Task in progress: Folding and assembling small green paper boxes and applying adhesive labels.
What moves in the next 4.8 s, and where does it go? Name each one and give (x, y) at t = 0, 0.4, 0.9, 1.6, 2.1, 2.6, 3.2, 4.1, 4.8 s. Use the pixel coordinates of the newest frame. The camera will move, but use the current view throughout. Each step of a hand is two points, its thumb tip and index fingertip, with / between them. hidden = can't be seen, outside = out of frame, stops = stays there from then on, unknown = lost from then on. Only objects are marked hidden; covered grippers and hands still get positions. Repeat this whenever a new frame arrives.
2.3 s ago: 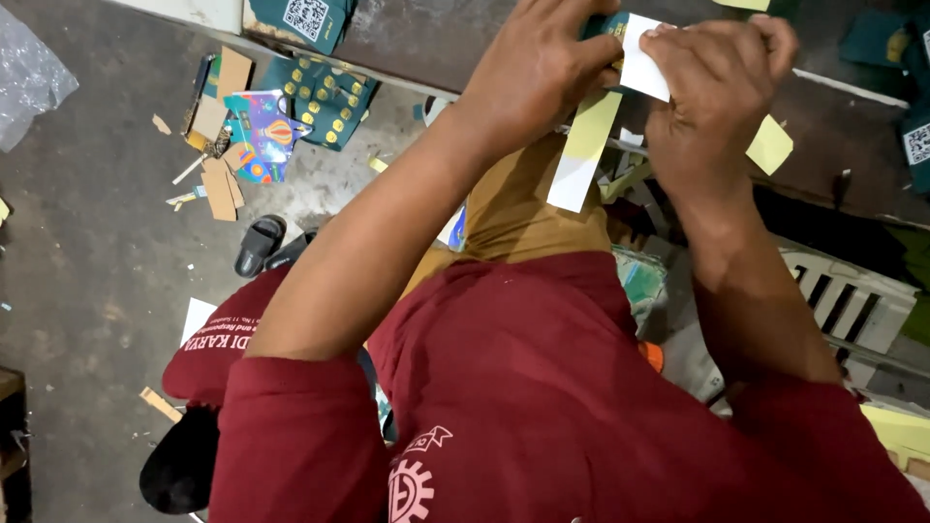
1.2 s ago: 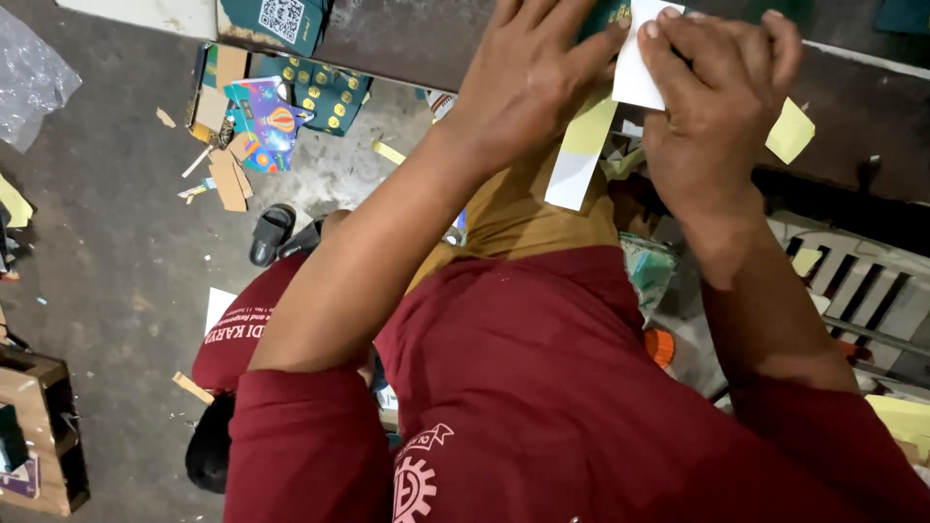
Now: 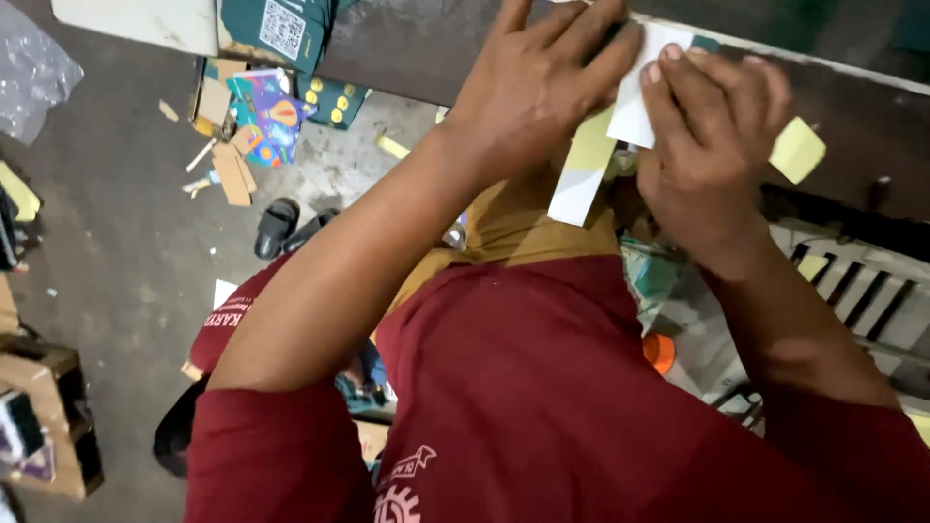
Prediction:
green card stack with white paper band: (654, 61) (639, 72) (642, 59) (652, 42) (646, 51) (647, 58) (638, 66) (627, 64) (633, 59)
yellow and white adhesive strip: (583, 169) (583, 169) (583, 169) (583, 169) (583, 169) (583, 169) (619, 151) (630, 119) (629, 119)
left hand: (598, 81)/(621, 35) (596, 105)/(621, 50) (610, 93)/(622, 47) (612, 84)/(630, 28) (599, 80)/(628, 32) (602, 85)/(627, 39) (601, 95)/(629, 46) (592, 118)/(622, 62) (600, 105)/(624, 62)
right hand: (672, 119)/(652, 70) (666, 111)/(642, 91) (638, 96)/(647, 85) (633, 84)/(658, 78) (658, 126)/(659, 94) (628, 151)/(618, 147) (613, 147)/(626, 125) (644, 110)/(635, 109) (631, 114)/(631, 112)

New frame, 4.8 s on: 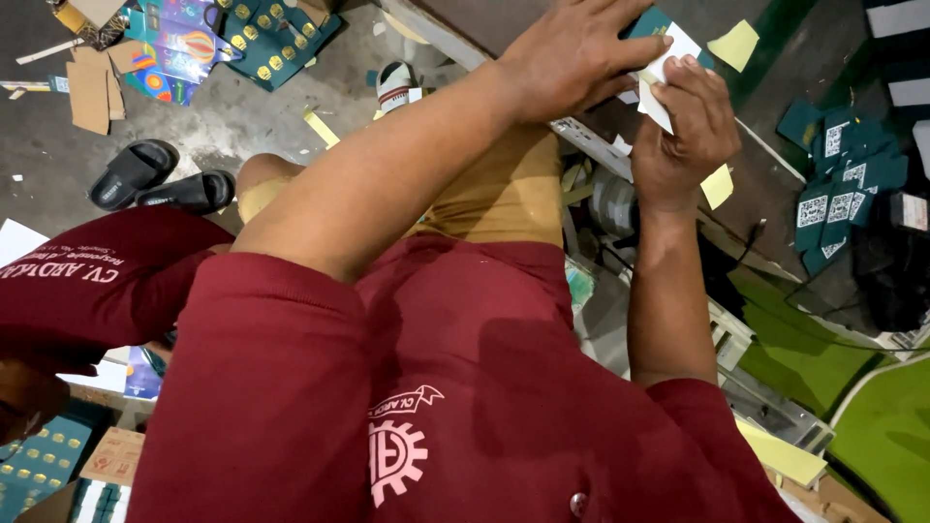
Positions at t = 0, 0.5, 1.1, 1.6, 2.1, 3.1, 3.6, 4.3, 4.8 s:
yellow and white adhesive strip: (652, 96) (655, 97) (597, 138) (597, 138) (597, 138) (597, 138) (641, 123) (664, 81) (667, 73)
left hand: (622, 81)/(665, 42) (646, 68)/(656, 49) (653, 69)/(660, 38) (651, 67)/(675, 35) (647, 69)/(674, 23) (631, 63)/(672, 15) (635, 66)/(677, 21) (615, 78)/(661, 34) (634, 79)/(655, 39)
right hand: (653, 93)/(656, 90) (652, 86)/(658, 91) (720, 126)/(720, 71) (657, 73)/(687, 39) (657, 66)/(685, 36) (653, 127)/(675, 91) (648, 108)/(649, 119) (668, 78)/(686, 68) (667, 66)/(690, 46)

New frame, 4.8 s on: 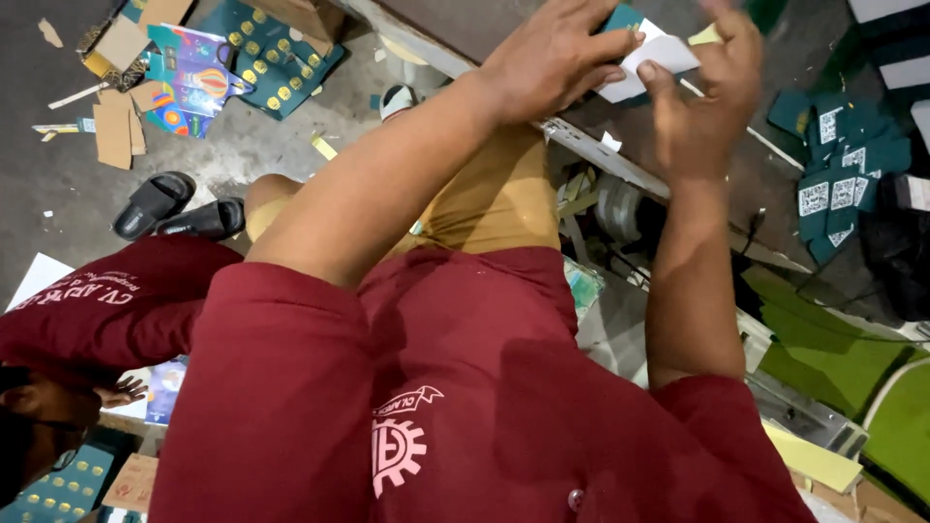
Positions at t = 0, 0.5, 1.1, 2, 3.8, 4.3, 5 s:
green card stack with white paper band: (636, 44) (636, 42) (637, 57) (647, 59) hidden (569, 137) (660, 64)
left hand: (619, 76)/(637, 37) (623, 77)/(633, 38) (628, 70)/outside (653, 64)/outside unknown
right hand: (650, 63)/(670, 42) (646, 56)/(660, 34) (651, 50)/outside (681, 58)/(691, 40) unknown

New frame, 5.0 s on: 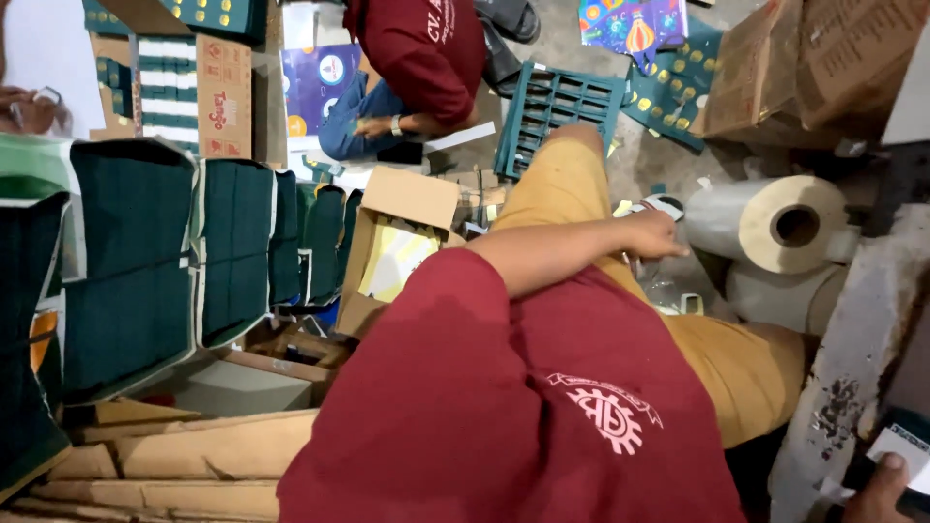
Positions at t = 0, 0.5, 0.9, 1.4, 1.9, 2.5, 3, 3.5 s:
green card stack with white paper band: (898, 453) outside outside outside outside outside outside outside
left hand: (682, 254)/(651, 257) (667, 252)/(642, 254) (683, 234)/(662, 236) (681, 232)/(663, 235) (684, 234)/(666, 236) (676, 238)/(659, 239) stops
right hand: (880, 462)/(885, 460) (916, 450)/outside outside outside outside outside (922, 448)/outside outside

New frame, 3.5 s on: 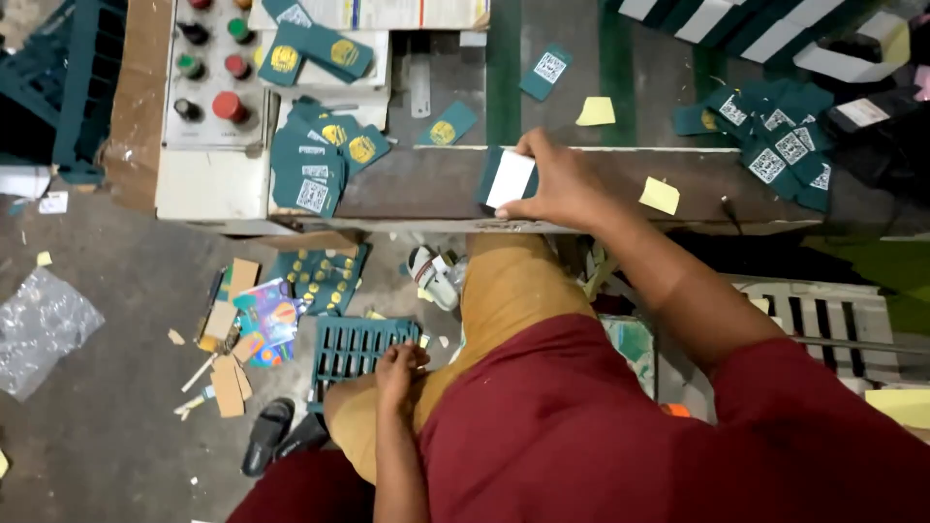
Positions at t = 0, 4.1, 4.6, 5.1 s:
left hand: (409, 342)/(411, 351) (182, 47)/(176, 64) (182, 44)/(175, 58) (168, 44)/(160, 62)

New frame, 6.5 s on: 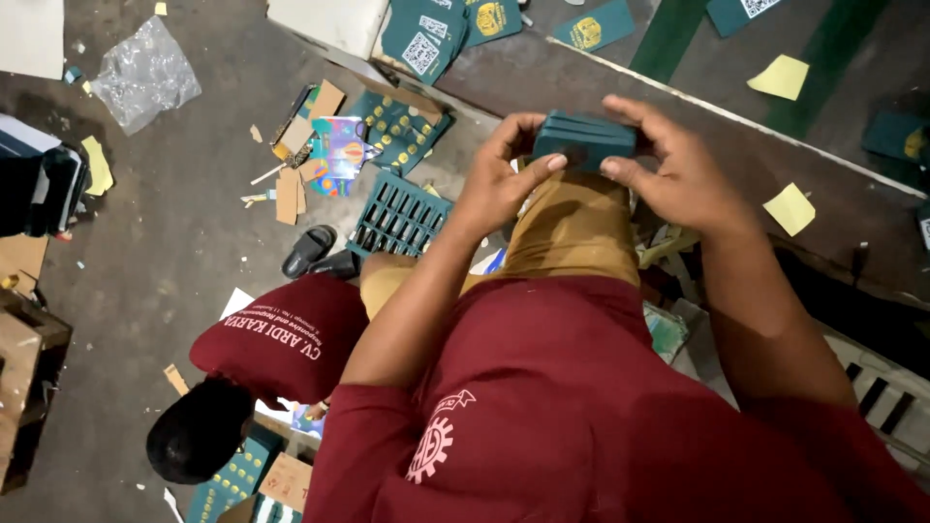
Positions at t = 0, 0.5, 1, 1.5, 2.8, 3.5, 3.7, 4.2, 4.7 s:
stack of green cards with gold logo: (584, 141) (601, 107) (606, 114) (515, 192) (536, 169) (697, 44) (685, 41) (659, 15) (659, 15)
left hand: (559, 161)/(550, 124) (574, 136)/(567, 73) (572, 132)/(563, 79) (491, 121)/(534, 172) (475, 124)/(520, 146) (496, 113)/(511, 115) (501, 100)/(504, 101) (518, 17)/(507, 31) (519, 17)/(505, 30)
right hand: (601, 172)/(610, 97) (617, 136)/(629, 80) (618, 143)/(651, 82) (532, 232)/(543, 188) (539, 212)/(564, 139) (733, 45)/(734, 29) (715, 40)/(715, 25) outside outside

